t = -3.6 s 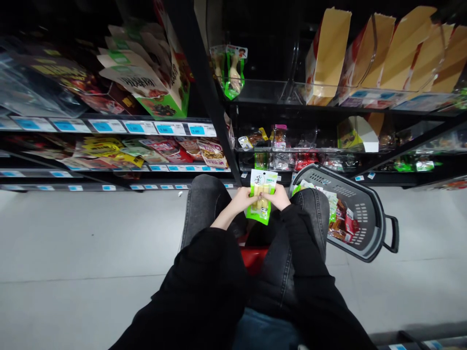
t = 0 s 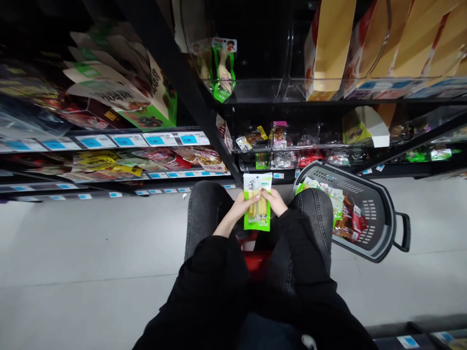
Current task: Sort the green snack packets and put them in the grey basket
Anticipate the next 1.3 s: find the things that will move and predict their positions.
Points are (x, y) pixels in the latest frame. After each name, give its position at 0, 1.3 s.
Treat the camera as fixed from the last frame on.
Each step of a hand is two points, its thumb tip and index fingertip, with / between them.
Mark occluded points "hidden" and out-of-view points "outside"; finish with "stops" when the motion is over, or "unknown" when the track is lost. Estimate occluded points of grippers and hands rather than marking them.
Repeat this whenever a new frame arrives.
left hand: (261, 198)/(262, 194) (255, 189)/(258, 189)

